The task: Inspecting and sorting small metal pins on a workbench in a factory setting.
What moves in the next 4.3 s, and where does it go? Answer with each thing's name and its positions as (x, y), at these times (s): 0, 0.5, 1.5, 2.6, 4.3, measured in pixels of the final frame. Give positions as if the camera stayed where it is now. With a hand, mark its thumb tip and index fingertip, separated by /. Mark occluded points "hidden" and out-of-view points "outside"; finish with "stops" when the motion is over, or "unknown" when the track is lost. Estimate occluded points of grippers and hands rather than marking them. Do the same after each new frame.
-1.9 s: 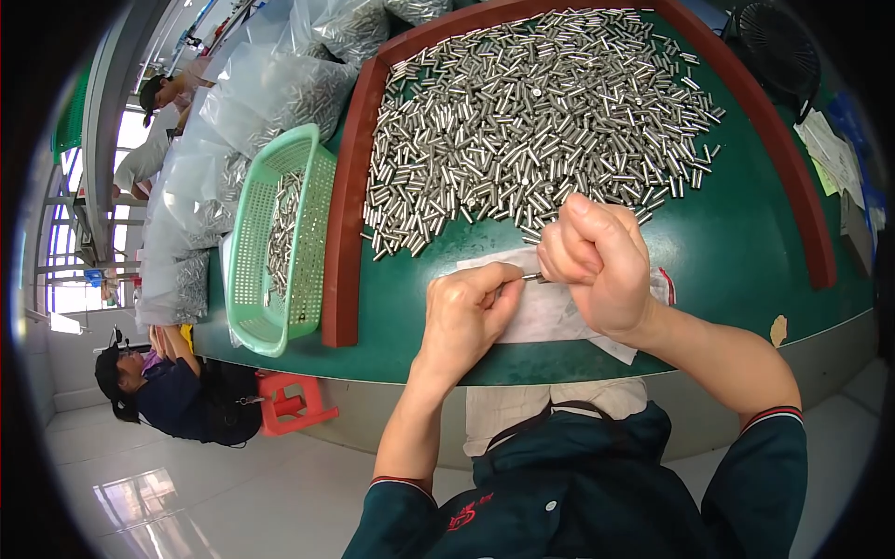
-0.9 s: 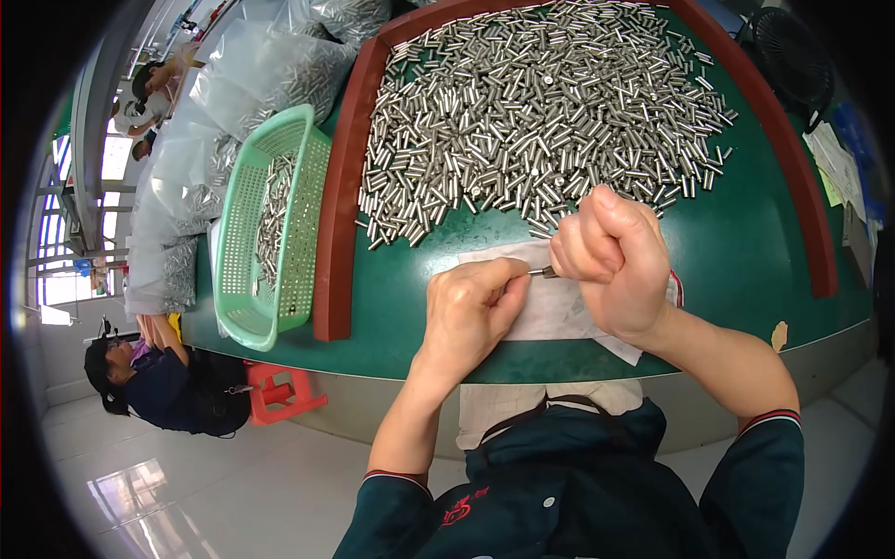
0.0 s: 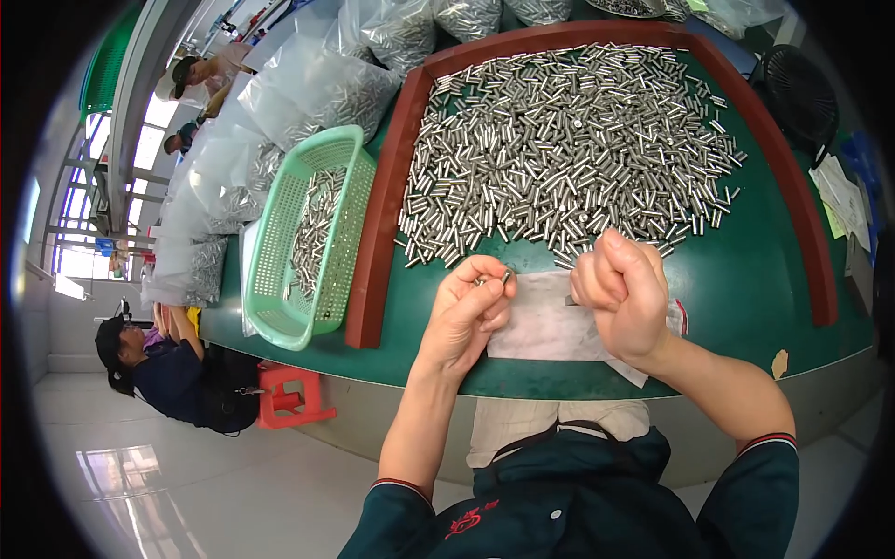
small steel pin: (505, 278) (497, 270) (524, 284) (556, 307) (508, 269)
handful of steel pins: (480, 284) (482, 298) (494, 297) hidden hidden
left hand: (494, 284)/(495, 278) (485, 272)/(504, 259) (519, 287)/(527, 278) (543, 312)/(540, 308) (496, 268)/(507, 262)

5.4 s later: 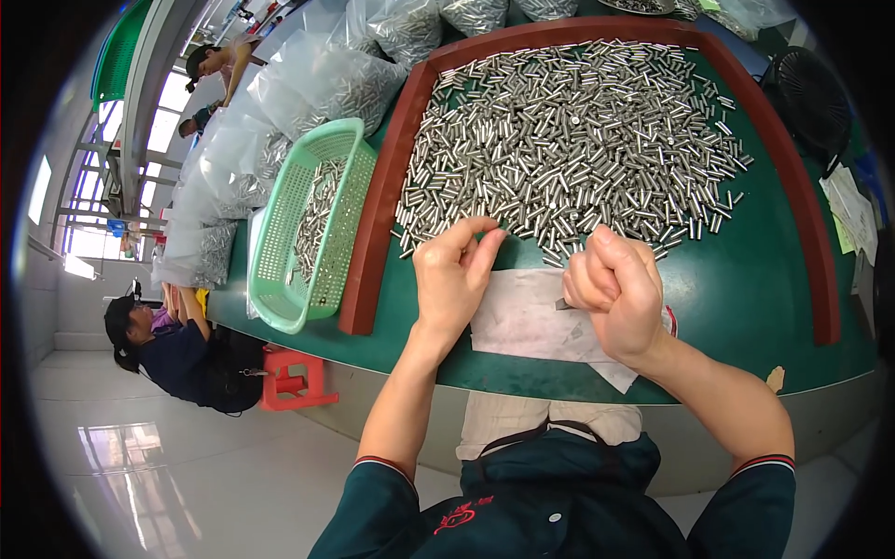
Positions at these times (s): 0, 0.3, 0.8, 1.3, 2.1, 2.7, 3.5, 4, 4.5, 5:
small steel pin: hidden (540, 301) (545, 301) (544, 300) (496, 282) hidden hidden hidden hidden hidden
left hand: (495, 238)/(489, 232) (531, 308)/(524, 298) (529, 307)/(528, 301) (530, 307)/(528, 301) (483, 283)/(490, 275) (468, 260)/(482, 284) (483, 241)/(480, 236) (537, 304)/(532, 300) stops

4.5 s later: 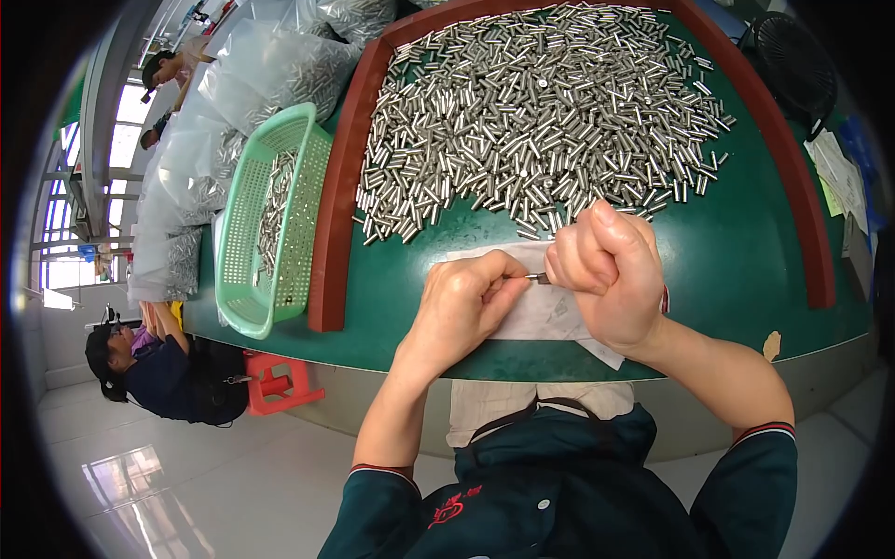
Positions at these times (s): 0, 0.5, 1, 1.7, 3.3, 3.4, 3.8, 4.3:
small steel pin: (531, 277) (533, 275) (478, 246) hidden hidden hidden hidden hidden
small steel pin: hidden hidden hidden (534, 237) (530, 276) (530, 276) (529, 276) (523, 268)
left hand: (517, 281)/(512, 276) (517, 280)/(512, 274) (464, 244)/(480, 239) (518, 241)/(514, 233) (510, 281)/(502, 282) (510, 282)/(502, 282) (513, 284)/(500, 288) (503, 276)/(496, 274)

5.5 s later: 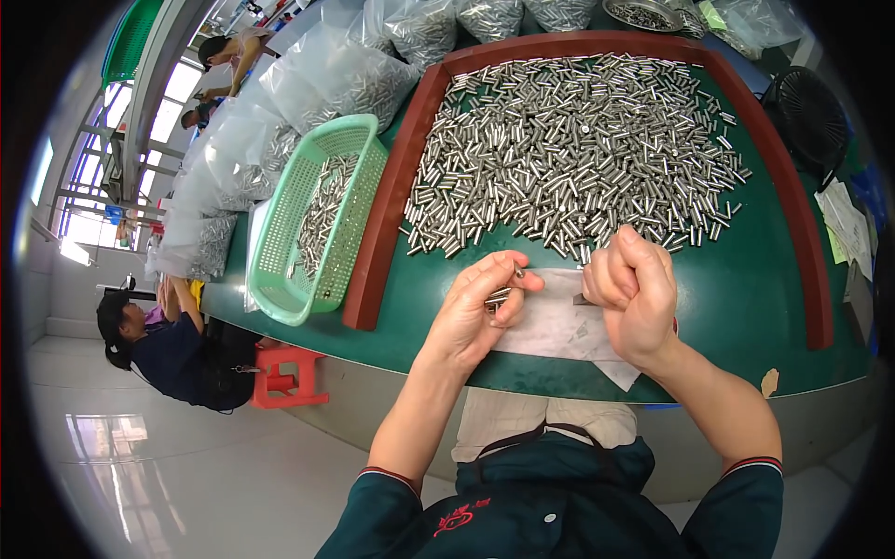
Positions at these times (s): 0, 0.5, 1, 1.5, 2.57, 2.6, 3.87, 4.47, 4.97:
small steel pin: hidden hidden hidden (546, 264) (565, 307) (565, 307) (543, 284) (527, 274) hidden
left hand: (504, 262)/(520, 262) (281, 221)/(284, 217) (482, 206)/(475, 201) (532, 267)/(529, 256) (545, 312)/(549, 304) (545, 312)/(549, 304) (533, 283)/(544, 277) (517, 272)/(536, 266) (569, 277)/(567, 269)

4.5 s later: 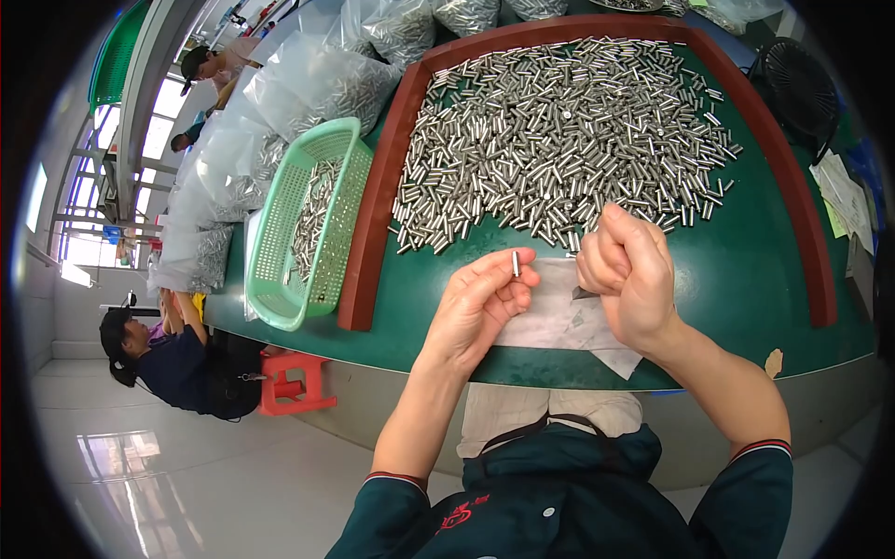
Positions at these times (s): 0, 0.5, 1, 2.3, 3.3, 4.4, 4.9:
small steel pin: hidden hidden hidden (559, 290) (562, 291) (497, 249) hidden
left hand: (505, 263)/(525, 256) (559, 265)/(557, 257) (559, 261)/(553, 260) (547, 297)/(542, 293) (550, 298)/(544, 294) (486, 245)/(503, 234) (482, 233)/(504, 238)

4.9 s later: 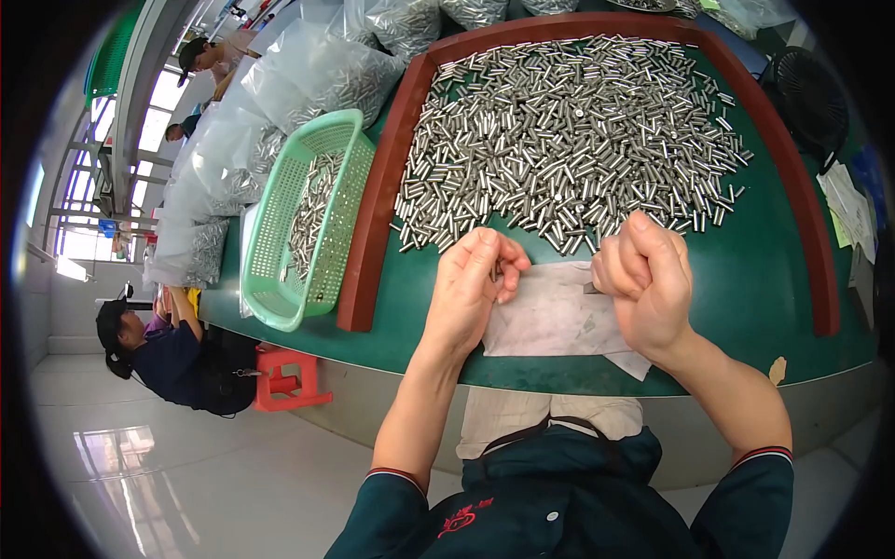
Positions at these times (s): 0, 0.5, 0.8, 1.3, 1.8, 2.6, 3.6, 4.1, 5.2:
small steel pin: hidden hidden (572, 272) (571, 289) (572, 289) (570, 288) (515, 261) hidden hidden
left hand: (491, 234)/(514, 240) (561, 260)/(553, 250) (550, 278)/(548, 270) (549, 294)/(549, 287) (551, 294)/(551, 288) (553, 295)/(552, 289) (506, 259)/(524, 243) (534, 250)/(540, 240) (551, 296)/(544, 289)

